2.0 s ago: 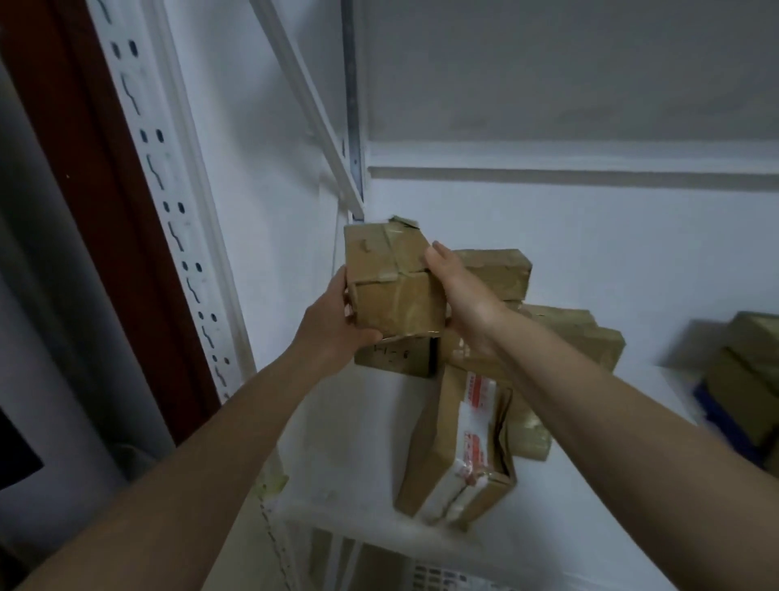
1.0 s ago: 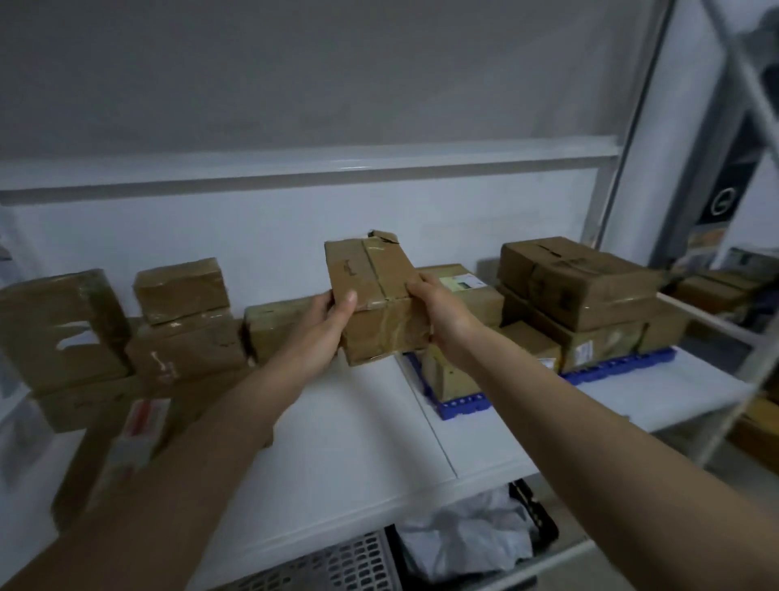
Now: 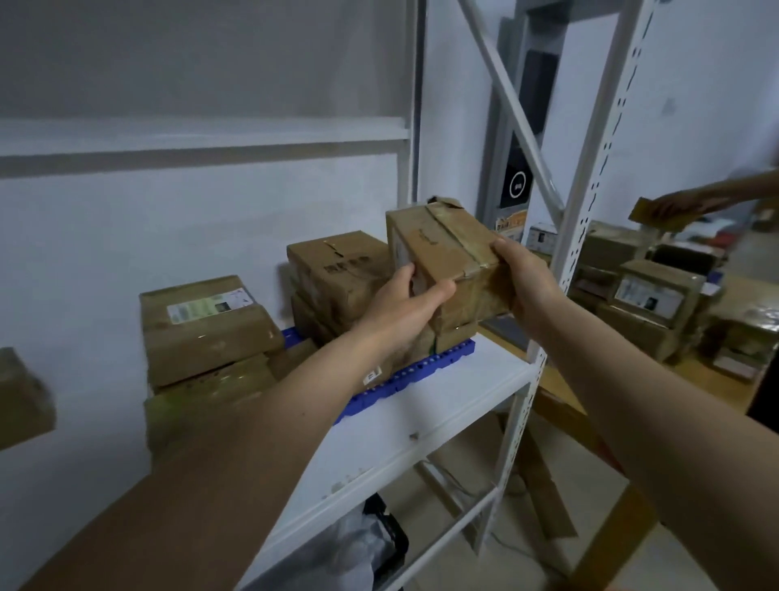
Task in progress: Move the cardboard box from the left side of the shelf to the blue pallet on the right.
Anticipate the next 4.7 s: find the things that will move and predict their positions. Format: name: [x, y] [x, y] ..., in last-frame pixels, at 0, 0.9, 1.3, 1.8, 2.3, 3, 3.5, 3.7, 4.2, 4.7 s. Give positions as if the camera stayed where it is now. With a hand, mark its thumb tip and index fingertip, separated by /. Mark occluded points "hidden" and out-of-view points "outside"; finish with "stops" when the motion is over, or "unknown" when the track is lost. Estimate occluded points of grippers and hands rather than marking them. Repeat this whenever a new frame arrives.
taped cardboard box with torn corner flap: [448, 262] [452, 207] [452, 220] [454, 225] [453, 225] [444, 228] [455, 228] [455, 228] [455, 228] hidden
left hand: [452, 279]/[436, 264] [423, 223]/[415, 212] [424, 236]/[406, 234] [429, 251]/[401, 238] [427, 254]/[416, 231] [426, 256]/[387, 235] [432, 240]/[404, 230] [393, 234]/[382, 230] [300, 300]/[260, 287] [120, 475]/[17, 466]
right hand: [492, 240]/[483, 238] [460, 212]/[447, 215] [443, 233]/[431, 236] [437, 240]/[426, 241] [431, 234]/[424, 231] [424, 235]/[419, 241] [417, 238]/[411, 222] [403, 235]/[391, 225] [319, 277]/[282, 261] [143, 420]/[78, 400]

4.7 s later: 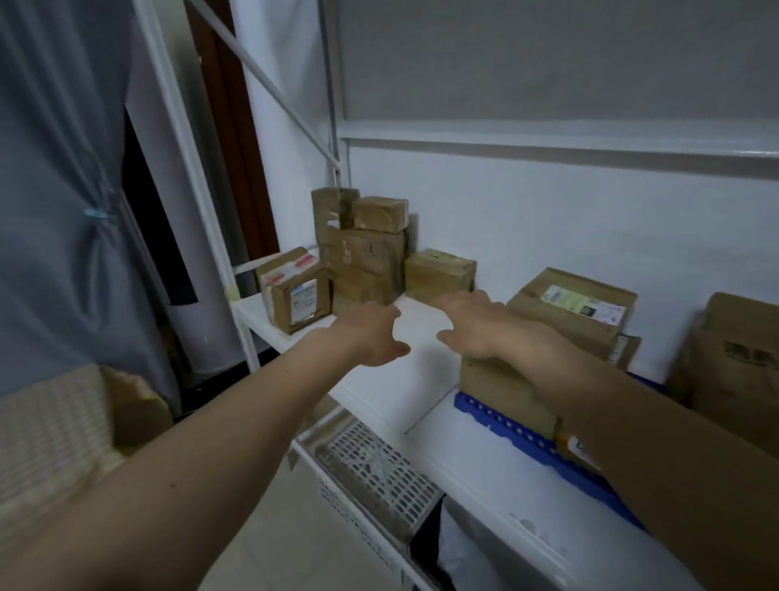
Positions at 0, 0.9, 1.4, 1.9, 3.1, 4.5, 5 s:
labelled cardboard box with red and white tape: [293, 289] [293, 289] [293, 287] [311, 297] [319, 255] [533, 285] [593, 257]
left hand: [412, 343]/[398, 306] [256, 337]/[259, 307] [273, 319]/[259, 297] [293, 322]/[267, 294] [268, 236]/[288, 250] [479, 247]/[491, 267] [538, 217]/[550, 244]
right hand: [439, 329]/[432, 297] [272, 326]/[281, 304] unknown

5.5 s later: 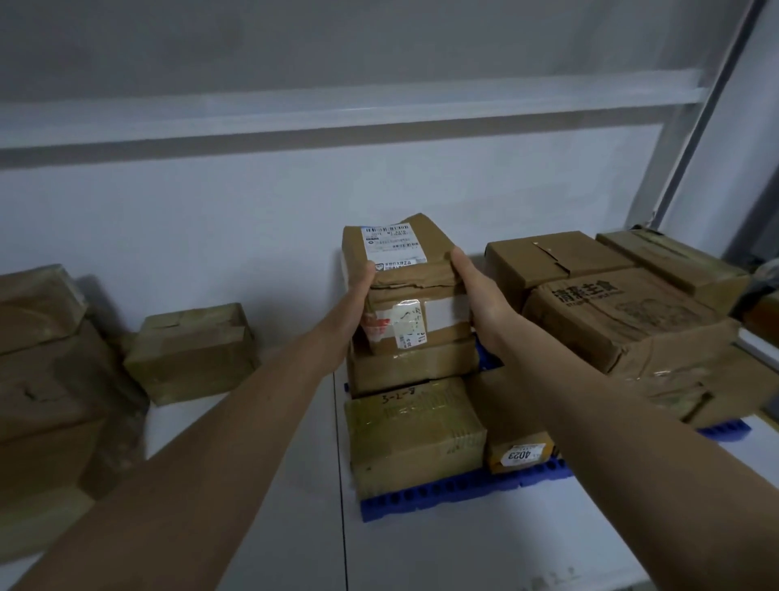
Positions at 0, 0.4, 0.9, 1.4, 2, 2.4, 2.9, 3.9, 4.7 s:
labelled cardboard box with red and white tape: [405, 283] [404, 285] [406, 282] [390, 277] stops
small glossy taped cardboard box: [39, 307] [39, 307] [39, 307] [39, 307] [39, 307] [39, 307] [32, 291] [385, 424] outside
left hand: [373, 262]/[400, 290] [377, 267]/[392, 286] [314, 319]/[284, 319] [192, 465]/[156, 450] outside outside outside [335, 470]/[327, 439] outside/[760, 567]
right hand: [450, 248]/[436, 274] [444, 255]/[432, 280] [350, 269]/[352, 241] [188, 438]/[185, 409] [23, 451]/[43, 418] [3, 318]/[72, 284] [18, 321]/[61, 282] [428, 456]/[459, 438] outside

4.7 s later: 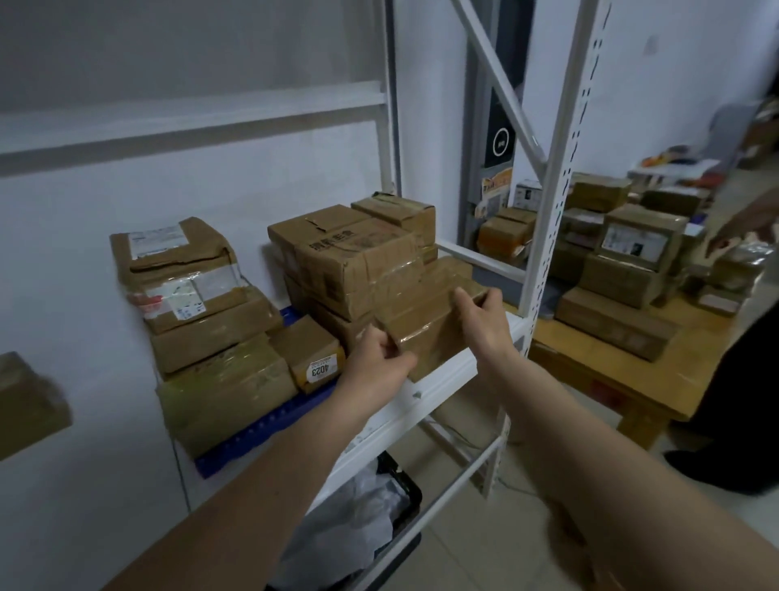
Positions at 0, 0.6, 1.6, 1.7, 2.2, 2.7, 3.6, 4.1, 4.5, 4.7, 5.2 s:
small glossy taped cardboard box: [426, 319] [470, 233] [440, 249] [440, 249] [444, 247] [449, 241] stops
thin flat cardboard box: [33, 412] [33, 412] [33, 412] [33, 412] [33, 412] [33, 412] [33, 412] [33, 412] [33, 412] [33, 412] outside
left hand: [418, 355]/[406, 345] [452, 242]/[425, 203] [449, 254]/[423, 246] [447, 255]/[423, 249] [450, 234]/[428, 225] [332, 257]/[311, 258] outside outside outside outside outside
right hand: [457, 287]/[466, 294] [494, 213]/[502, 217] [464, 235]/[461, 238] [463, 234]/[460, 239] [457, 222]/[461, 213] [342, 259]/[321, 251] outside outside outside outside [1, 424]/[3, 401]

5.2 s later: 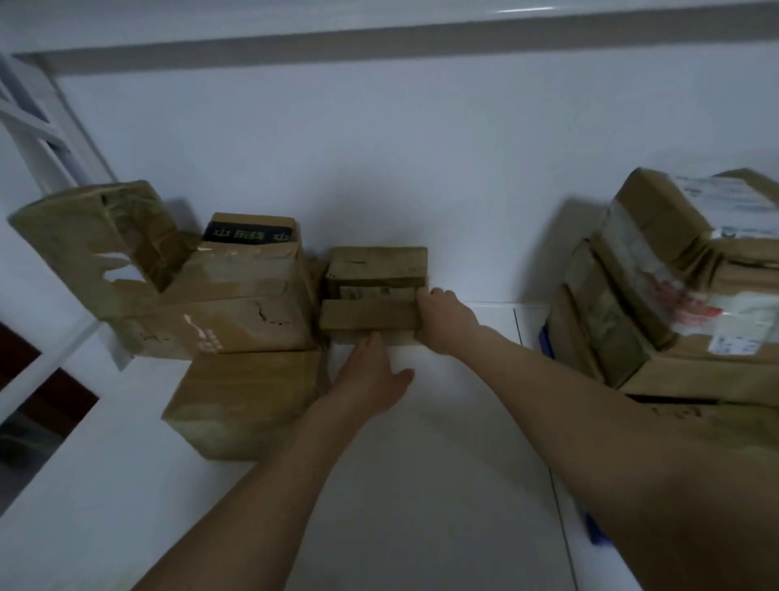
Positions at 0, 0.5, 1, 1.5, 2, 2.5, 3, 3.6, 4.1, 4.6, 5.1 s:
thin flat cardboard box: [370, 319] [425, 398] [490, 440] hidden outside outside outside outside outside outside outside
left hand: [414, 364]/[377, 329] [463, 473]/[442, 397] outside/[513, 418] unknown
right hand: [419, 328]/[422, 303] [419, 406]/[461, 389] [483, 501]/[539, 450] unknown

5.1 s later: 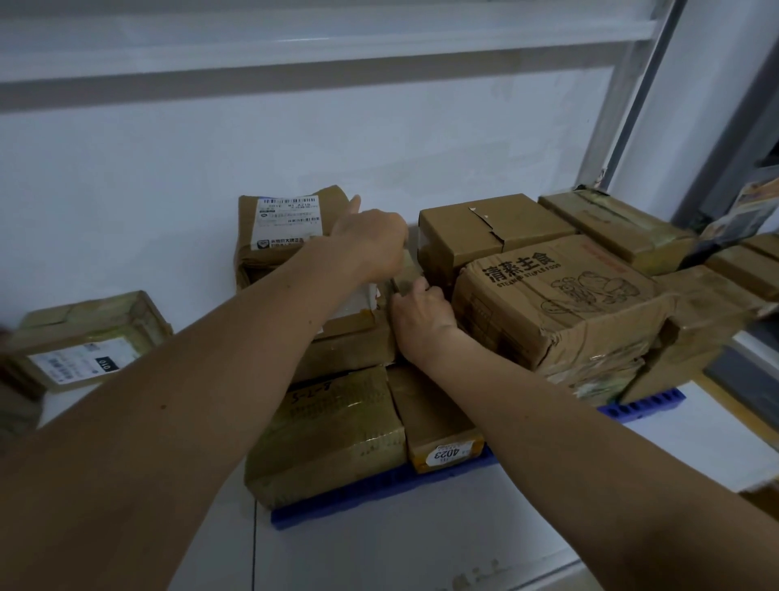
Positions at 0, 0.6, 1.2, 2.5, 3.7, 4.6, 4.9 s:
thin flat cardboard box: [408, 274] [419, 324] stops
left hand: [395, 242]/[400, 238] [387, 230]/[402, 213] [174, 489]/[157, 449] outside outside outside outside
right hand: [400, 313]/[405, 298] [414, 278]/[409, 264] [244, 465]/[237, 405] outside outside outside outside

